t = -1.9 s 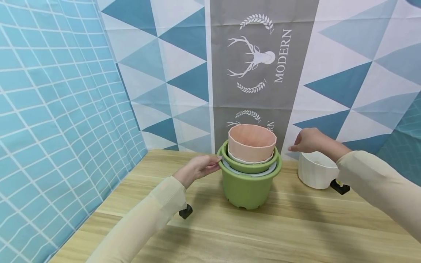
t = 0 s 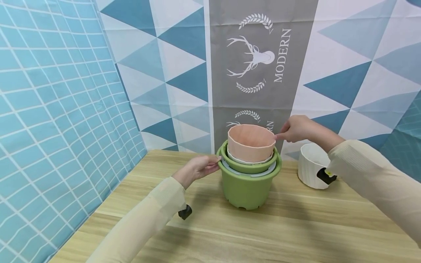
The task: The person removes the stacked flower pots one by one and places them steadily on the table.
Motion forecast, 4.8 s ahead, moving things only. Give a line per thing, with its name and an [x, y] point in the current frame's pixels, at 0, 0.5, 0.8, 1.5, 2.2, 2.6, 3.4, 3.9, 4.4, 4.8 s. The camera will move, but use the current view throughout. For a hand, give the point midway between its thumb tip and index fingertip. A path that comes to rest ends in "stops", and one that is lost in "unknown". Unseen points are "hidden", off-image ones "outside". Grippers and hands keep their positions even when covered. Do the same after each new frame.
pink flower pot: [251, 145] [251, 145] [251, 145] [251, 146] [252, 146] [253, 144] [255, 141] [258, 138] [260, 135] [263, 134]
right hand: [276, 139] [271, 141] [271, 143] [268, 145] [268, 147] [269, 145] [271, 143] [276, 140] stops

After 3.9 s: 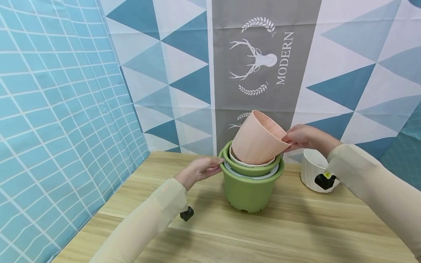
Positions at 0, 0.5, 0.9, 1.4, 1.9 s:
pink flower pot: [260, 140] [262, 137] [265, 136] [269, 134] [273, 133]
right hand: [278, 142] [280, 143] [280, 142] [282, 145] [286, 146]

